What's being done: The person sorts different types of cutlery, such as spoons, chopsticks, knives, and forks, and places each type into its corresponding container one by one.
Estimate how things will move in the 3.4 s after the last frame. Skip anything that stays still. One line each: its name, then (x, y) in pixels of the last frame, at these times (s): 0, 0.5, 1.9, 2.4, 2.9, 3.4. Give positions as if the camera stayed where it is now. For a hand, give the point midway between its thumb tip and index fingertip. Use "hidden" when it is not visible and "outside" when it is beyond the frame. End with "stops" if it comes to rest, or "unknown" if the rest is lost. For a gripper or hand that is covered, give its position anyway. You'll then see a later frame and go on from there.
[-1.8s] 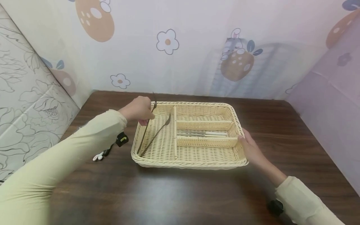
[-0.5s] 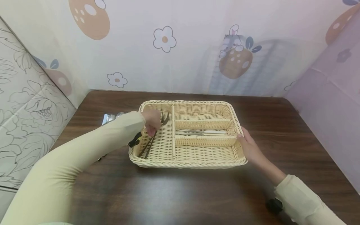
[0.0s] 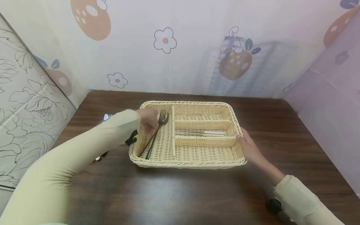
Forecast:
black-handled spoon: (104, 152) (104, 152) (112, 134) (112, 121) (128, 106) hidden
left hand: (158, 128) (125, 117) (113, 138) (114, 125) (128, 109) unknown

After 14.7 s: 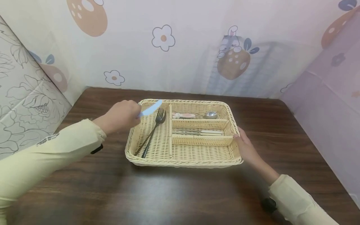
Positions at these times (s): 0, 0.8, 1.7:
light blue knife: (141, 114) (195, 142) hidden
left hand: (140, 118) (192, 143) unknown

